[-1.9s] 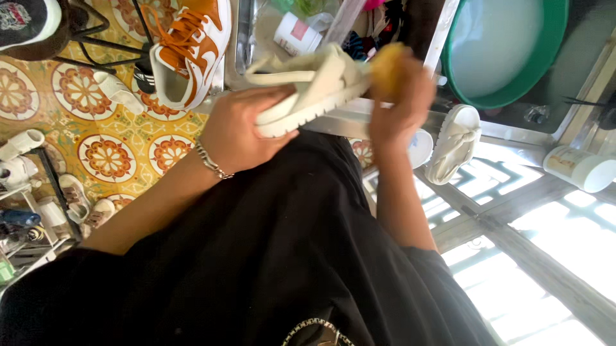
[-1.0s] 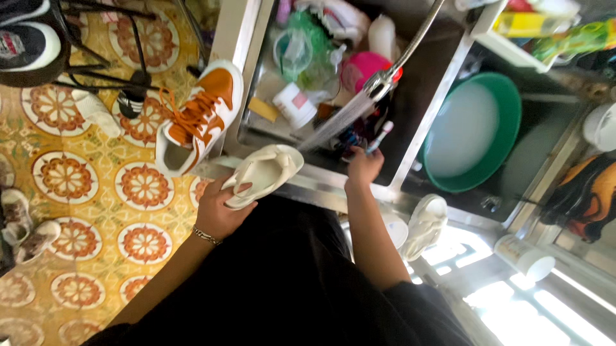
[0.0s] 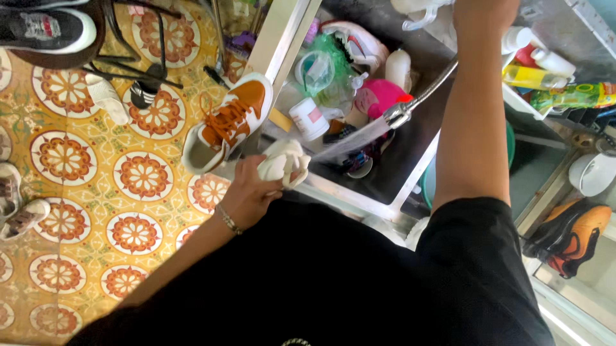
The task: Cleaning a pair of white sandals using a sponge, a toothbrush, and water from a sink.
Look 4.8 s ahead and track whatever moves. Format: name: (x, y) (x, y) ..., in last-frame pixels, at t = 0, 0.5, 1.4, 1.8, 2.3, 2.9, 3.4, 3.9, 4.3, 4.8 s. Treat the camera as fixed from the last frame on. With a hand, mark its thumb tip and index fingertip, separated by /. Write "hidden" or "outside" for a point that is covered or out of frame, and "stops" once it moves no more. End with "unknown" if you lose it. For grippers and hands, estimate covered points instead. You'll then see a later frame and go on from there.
white knotted sandal: (284, 163) (296, 167) (305, 197) (316, 203) (316, 206) (321, 156) outside (269, 19) (283, 48) (283, 48)
white knotted sandal: (417, 234) (417, 234) (417, 234) (417, 234) (417, 234) (417, 234) (417, 234) (417, 234) (417, 234) (406, 239)
pink and blue toothbrush: (417, 126) (447, 93) (368, 191) (369, 207) (365, 214) (436, 185) (393, 175) (344, 174) (280, 107) (280, 107)
left hand: (283, 192)/(284, 184) (271, 175)/(313, 189) (321, 226)/(302, 206) (317, 251)/(295, 195) (316, 257)/(297, 205) (307, 180)/(279, 139) (279, 8)/outside (281, 38)/(245, 27) (279, 57)/(240, 29) (337, 184)/(345, 175)
right hand: (478, 9)/(476, 24) (453, 102)/(448, 125) (379, 213)/(378, 211) (381, 227)/(384, 225) (379, 231)/(381, 226) (436, 208)/(433, 200) (395, 194)/(393, 191) (344, 186)/(347, 177) (366, 200)/(377, 190) (419, 252)/(424, 249)

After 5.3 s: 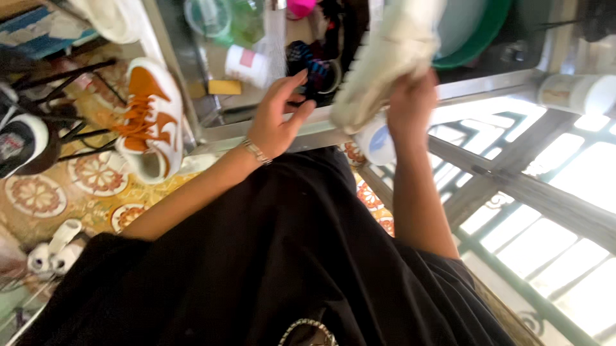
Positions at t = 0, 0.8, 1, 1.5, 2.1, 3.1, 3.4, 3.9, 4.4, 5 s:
white knotted sandal: (390, 60) (234, 86) (224, 81) (241, 69) (237, 106) (267, 101) (293, 78) (285, 131) (268, 171) (260, 187)
yellow scrub brush: (224, 87) (224, 87) (224, 87) (248, 76) (286, 57) (407, 23) (451, 1) (301, 85) (264, 158) (267, 177)
left hand: (308, 103)/(304, 74) (205, 82)/(219, 89) (191, 77)/(208, 85) (208, 61)/(220, 68) (222, 94)/(218, 108) (281, 99)/(274, 103) (296, 77)/(293, 66) (292, 145)/(294, 112) (280, 167)/(280, 145) (202, 137)/(276, 149)
right hand: (405, 79)/(416, 60) (273, 75)/(274, 75) (255, 71)/(255, 70) (273, 72)/(268, 68) (285, 33)/(267, 38) (402, 26)/(407, 25) (446, 5)/outside (306, 64)/(305, 78) (251, 133)/(275, 141) (259, 154)/(266, 154)

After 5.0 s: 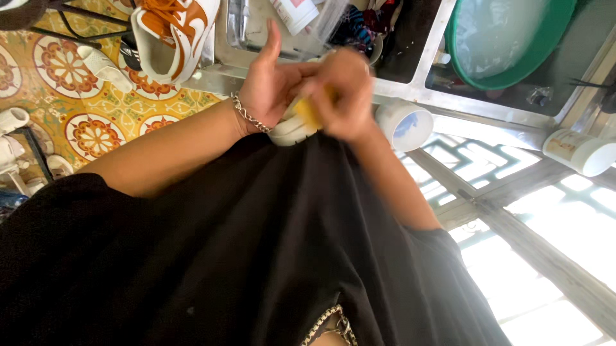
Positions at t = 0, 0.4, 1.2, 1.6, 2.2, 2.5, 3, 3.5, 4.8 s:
white knotted sandal: (300, 117) (300, 118) (317, 88) (307, 102) (317, 97) (294, 79) (301, 76) (310, 61) (291, 75)
yellow scrub brush: (312, 109) (315, 115) (296, 124) (317, 89) (512, 46) (482, 54) (483, 18) (435, 8) (322, 82)
left hand: (273, 25)/(340, 77) (272, 29)/(344, 78) (250, 26)/(343, 69) (246, 21)/(346, 55) (315, 107)/(296, 113) (304, 110)/(298, 112) (303, 107)/(309, 94) (313, 101)/(334, 69) (246, 37)/(333, 88)
right hand: (323, 74)/(328, 78) (312, 88)/(320, 95) (312, 84)/(319, 90) (312, 69)/(323, 77) (533, 34)/(513, 38) (469, 65)/(474, 65) (468, 30)/(472, 24) (477, 8)/(439, 6) (323, 58)/(325, 79)

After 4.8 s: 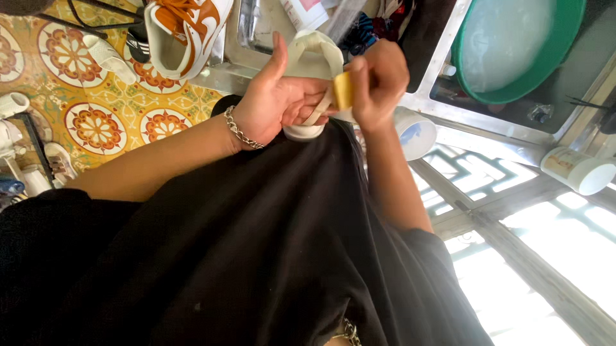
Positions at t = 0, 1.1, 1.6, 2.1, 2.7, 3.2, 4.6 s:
white knotted sandal: (314, 82) (319, 75) (333, 51) (289, 80) (279, 78) (327, 59) (305, 90)
yellow scrub brush: (343, 90) (344, 93) (493, 45) (492, 61) (503, 37) (542, 23) (341, 150)
left hand: (275, 42)/(352, 97) (278, 45)/(354, 95) (303, 33)/(350, 68) (275, 109)/(281, 112) (294, 97)/(289, 85) (339, 76)/(333, 66) (336, 141)/(324, 130)
right hand: (348, 67)/(346, 87) (348, 67)/(345, 84) (517, 40)/(500, 30) (481, 66)/(494, 67) (499, 37)/(494, 32) (515, 43)/(548, 6) (363, 110)/(360, 114)

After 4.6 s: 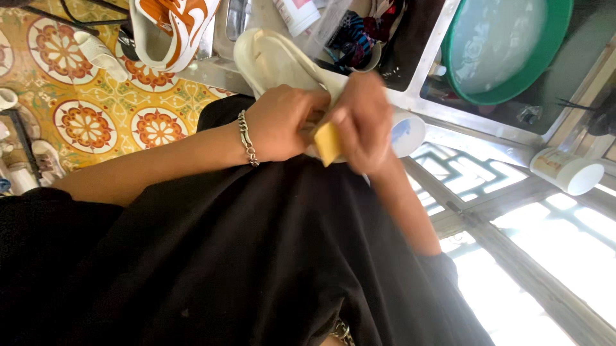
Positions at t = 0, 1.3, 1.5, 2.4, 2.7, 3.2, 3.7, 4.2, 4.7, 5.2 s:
white knotted sandal: (294, 85) (348, 73) (348, 82) (316, 105) (313, 101) (320, 108) (331, 104) (335, 90) (307, 66) (263, 78)
yellow scrub brush: (328, 143) (452, 55) (500, 36) (334, 94) (351, 87) (309, 137) (314, 134) (468, 42) (482, 82) (445, 44)
left hand: (325, 137)/(313, 125) (344, 82)/(337, 98) (342, 88)/(338, 76) (305, 119)/(338, 88) (299, 122)/(336, 90) (301, 131)/(339, 100) (306, 141)/(349, 96) (325, 118)/(347, 70) (305, 68)/(304, 47) (284, 100)/(275, 97)
right hand: (348, 101)/(347, 107) (451, 50)/(445, 59) (489, 40)/(493, 32) (364, 64)/(344, 74) (388, 66)/(362, 68) (345, 105)/(325, 101) (346, 106)/(335, 102) (499, 29)/(493, 39) (472, 80)/(475, 87) (442, 54)/(442, 54)

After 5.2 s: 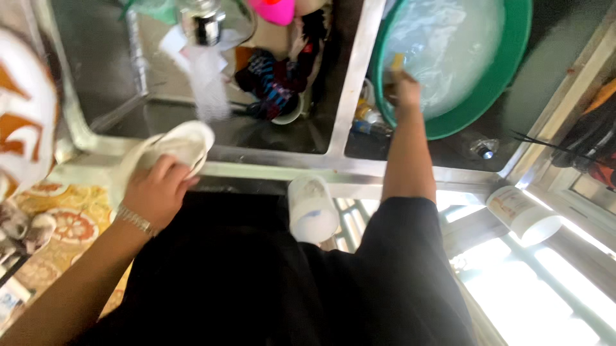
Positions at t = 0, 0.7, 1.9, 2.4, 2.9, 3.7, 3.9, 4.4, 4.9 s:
white knotted sandal: (164, 161) (137, 272) outside (131, 232) (163, 222) (102, 269) (118, 263) (119, 260) (134, 242)
yellow scrub brush: (396, 65) (219, 259) (277, 238) (226, 194) (259, 207) (265, 243) (127, 333) (103, 345) outside
left hand: (195, 180)/(184, 178) (162, 274)/(184, 232) outside/(137, 344) outside outside/(83, 321) (138, 328)/(127, 269) (166, 325)/(157, 300) (152, 319)/(156, 279) (167, 313)/(166, 253)
right hand: (394, 77)/(393, 76) (239, 287)/(230, 216) (309, 241)/(281, 222) (241, 218)/(203, 183) (223, 251)/(222, 184) (319, 292)/(281, 221) outside/(155, 310) (82, 340)/(131, 323) (103, 330)/(102, 336)

